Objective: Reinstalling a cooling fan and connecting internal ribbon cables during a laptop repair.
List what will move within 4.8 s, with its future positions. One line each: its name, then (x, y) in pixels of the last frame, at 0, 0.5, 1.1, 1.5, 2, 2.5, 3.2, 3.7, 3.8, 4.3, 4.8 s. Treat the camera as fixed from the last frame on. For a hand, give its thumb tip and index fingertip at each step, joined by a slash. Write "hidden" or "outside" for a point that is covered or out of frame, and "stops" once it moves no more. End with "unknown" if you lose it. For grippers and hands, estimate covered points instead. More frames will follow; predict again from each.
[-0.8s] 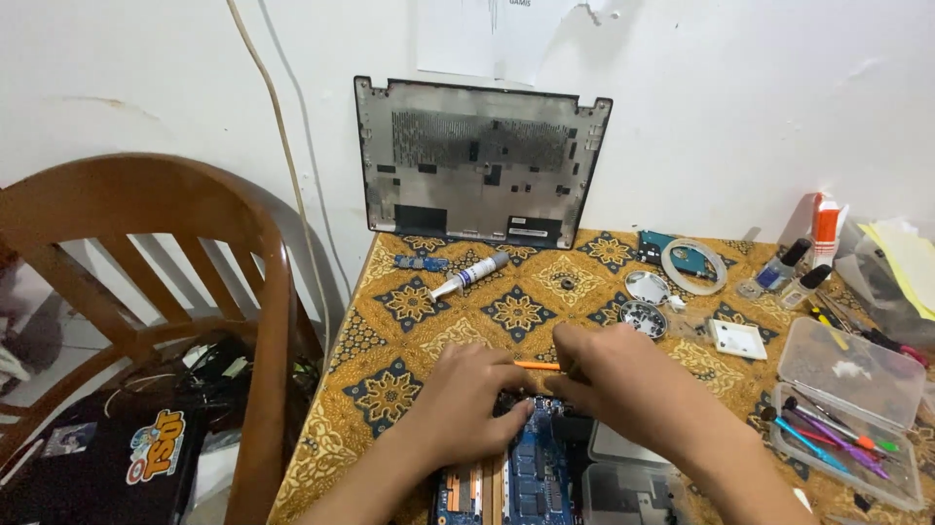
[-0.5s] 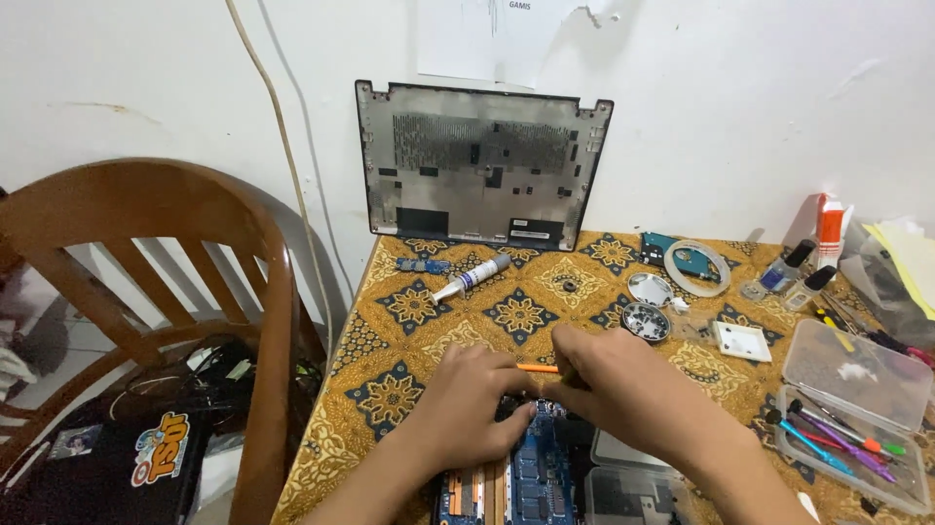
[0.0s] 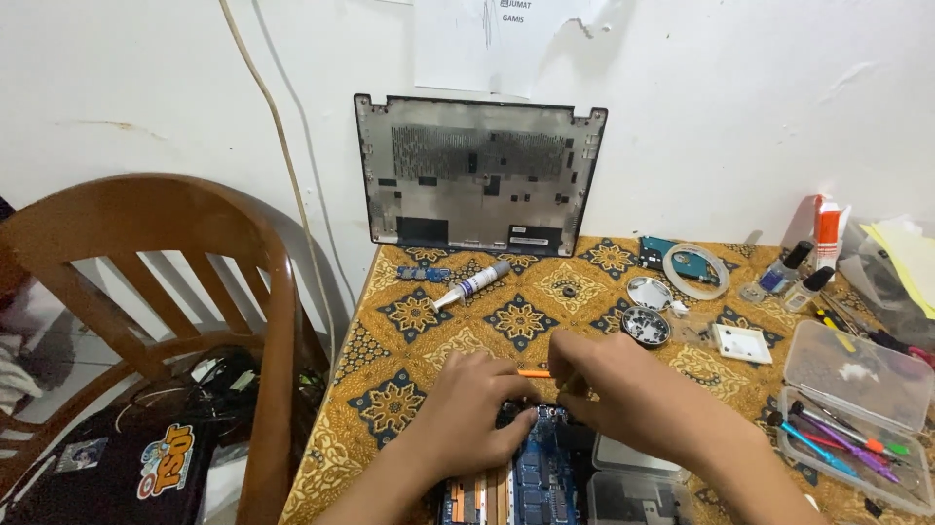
green screwdriver: hidden hidden hidden (566, 386) (566, 385) (563, 385) (566, 387) (681, 388) (707, 388) (855, 389) (743, 475)
left hand: (538, 414)/(538, 403) (537, 415)/(540, 405) (536, 416)/(543, 403) (537, 416)/(541, 402) (536, 416)/(541, 402) (538, 416)/(541, 401) (537, 415)/(540, 403) (536, 417)/(541, 403) (537, 418)/(539, 402) (564, 425)/(566, 411) (636, 518)/(610, 454)
right hand: (566, 401)/(567, 391) (548, 387)/(576, 379) (550, 397)/(566, 395) (565, 405)/(565, 392) (556, 404)/(572, 391) (559, 405)/(577, 392) (563, 406)/(578, 389) (550, 407)/(569, 388) (561, 400)/(573, 380) (803, 399)/(825, 375) (706, 504)/(732, 424)

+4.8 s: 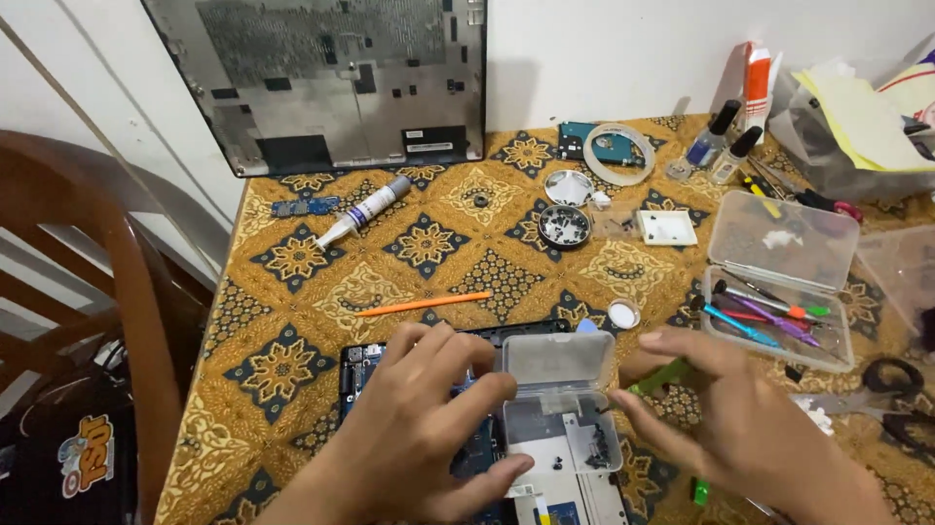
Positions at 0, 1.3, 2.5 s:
green screwdriver: (657, 378) (661, 403) (520, 519)
left hand: (532, 460)/(507, 389) (568, 472)/(553, 429) outside
right hand: (623, 411)/(644, 327) (627, 434)/(699, 318) outside/(452, 501)

